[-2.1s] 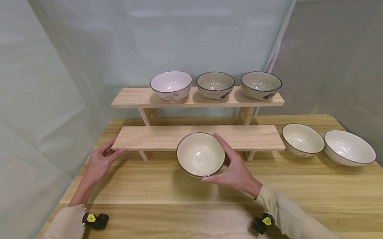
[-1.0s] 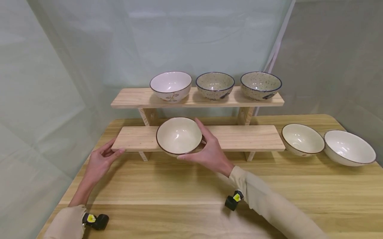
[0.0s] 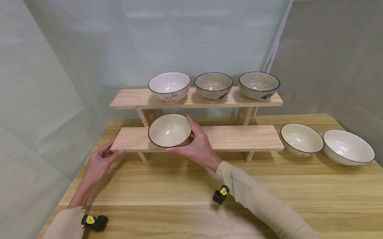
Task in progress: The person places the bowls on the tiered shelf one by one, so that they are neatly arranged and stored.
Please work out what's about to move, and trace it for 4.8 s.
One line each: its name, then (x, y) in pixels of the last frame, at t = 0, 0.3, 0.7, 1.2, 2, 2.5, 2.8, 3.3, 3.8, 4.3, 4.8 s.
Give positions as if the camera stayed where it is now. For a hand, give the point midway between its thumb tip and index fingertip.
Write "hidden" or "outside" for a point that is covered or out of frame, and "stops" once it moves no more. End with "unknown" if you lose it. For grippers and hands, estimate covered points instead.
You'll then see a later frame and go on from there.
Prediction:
right hand: (171, 131) (171, 131) (171, 131) (180, 129) (230, 137) (262, 139) (283, 141) (308, 146) (315, 149) (307, 146) (304, 142)

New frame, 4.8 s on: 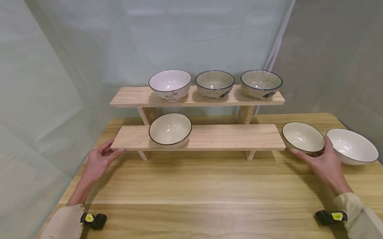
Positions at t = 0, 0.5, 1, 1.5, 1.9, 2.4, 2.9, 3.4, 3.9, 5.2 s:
cream bowl with brown rim: (303, 138) (303, 138) (303, 138) (304, 138) (307, 137) (312, 137) (307, 137) (290, 135) (266, 133) (224, 131)
right hand: (305, 142) (304, 140) (305, 140) (307, 140) (311, 140) (318, 141) (314, 142) (294, 139) (269, 137) (227, 133)

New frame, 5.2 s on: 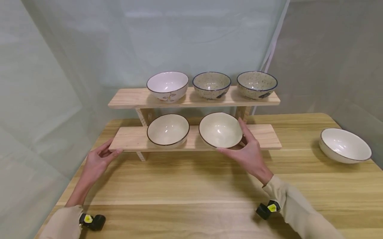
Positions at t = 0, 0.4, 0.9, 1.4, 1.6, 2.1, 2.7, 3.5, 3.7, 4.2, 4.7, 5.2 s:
right hand: (224, 133) (219, 132) (217, 131) (226, 129) (235, 130) (256, 139) (281, 147) (314, 154) (323, 155) (343, 155) (354, 152) (355, 146)

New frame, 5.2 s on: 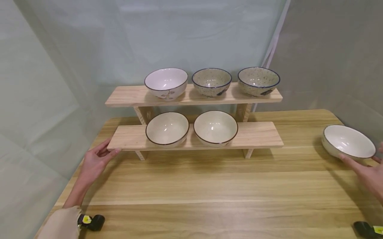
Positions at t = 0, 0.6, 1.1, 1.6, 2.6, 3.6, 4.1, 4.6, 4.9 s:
white bowl with thin dark rim: (348, 142) (348, 142) (348, 142) (347, 142) (339, 141) (311, 133) (295, 131) (281, 131) (274, 131)
right hand: (359, 144) (349, 147) (343, 148) (355, 147) (344, 146) (316, 138) (299, 136) (284, 135) (277, 134)

